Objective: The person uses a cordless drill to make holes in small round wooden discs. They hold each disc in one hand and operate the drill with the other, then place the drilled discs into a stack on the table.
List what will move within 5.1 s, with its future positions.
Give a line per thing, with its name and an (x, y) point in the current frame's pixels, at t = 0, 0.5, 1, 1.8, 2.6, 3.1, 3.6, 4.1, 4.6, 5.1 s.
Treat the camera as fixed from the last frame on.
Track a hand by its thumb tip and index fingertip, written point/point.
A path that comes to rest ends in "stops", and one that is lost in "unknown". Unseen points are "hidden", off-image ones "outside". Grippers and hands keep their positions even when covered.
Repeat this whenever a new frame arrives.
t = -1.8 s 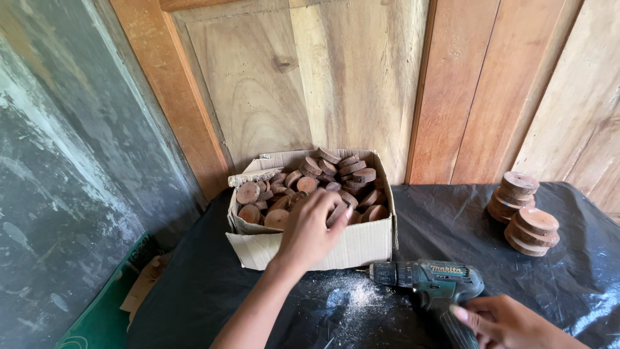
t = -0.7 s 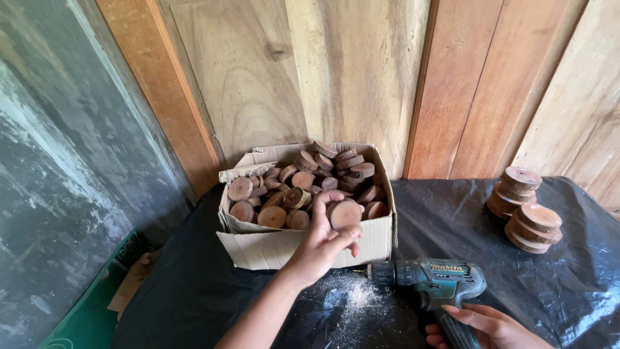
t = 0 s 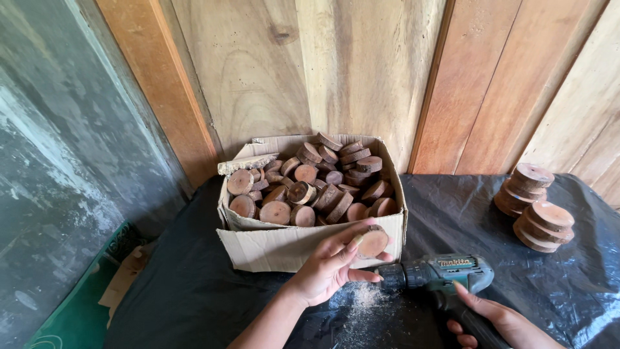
teal Makita cordless drill: (448, 279) (485, 272) (521, 263) (477, 251) (482, 263) (473, 266) (479, 272) stops
small round wooden disc: (371, 242) (361, 240) (362, 248) (361, 242) (364, 250) (361, 254) (367, 259) stops
left hand: (357, 247)/(376, 222) (348, 246)/(372, 231) (356, 260)/(375, 230) (351, 248)/(371, 231) (353, 247)/(379, 238) (348, 249)/(374, 263) (364, 260)/(382, 258) (364, 261)/(379, 260) (365, 257)/(381, 255) (366, 260)/(378, 261)
right hand: (456, 286)/(454, 324) (502, 289)/(486, 319) (559, 287)/(482, 274) (489, 269)/(449, 266) (489, 280)/(454, 280) (475, 286)/(448, 287) (481, 293)/(452, 291) (479, 295)/(450, 295) (480, 296)/(451, 294) (478, 307)/(450, 297)

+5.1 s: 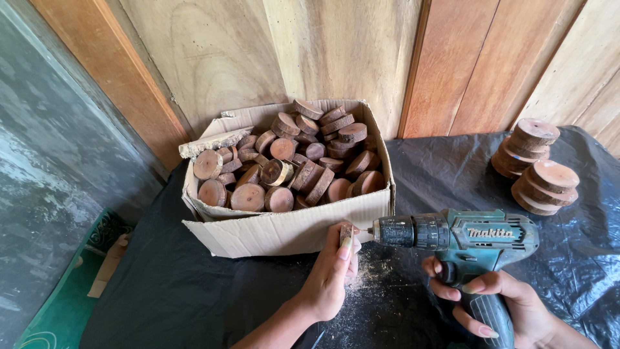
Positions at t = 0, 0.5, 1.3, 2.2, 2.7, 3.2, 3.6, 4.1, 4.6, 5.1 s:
left hand: (347, 245)/(362, 243) (347, 245)/(362, 246) (349, 246)/(357, 250) (351, 247)/(361, 246) (343, 248)/(364, 229) (339, 241)/(358, 244) (345, 244)/(356, 236) (344, 244)/(355, 241) (347, 246)/(356, 239) (343, 242)/(357, 244)

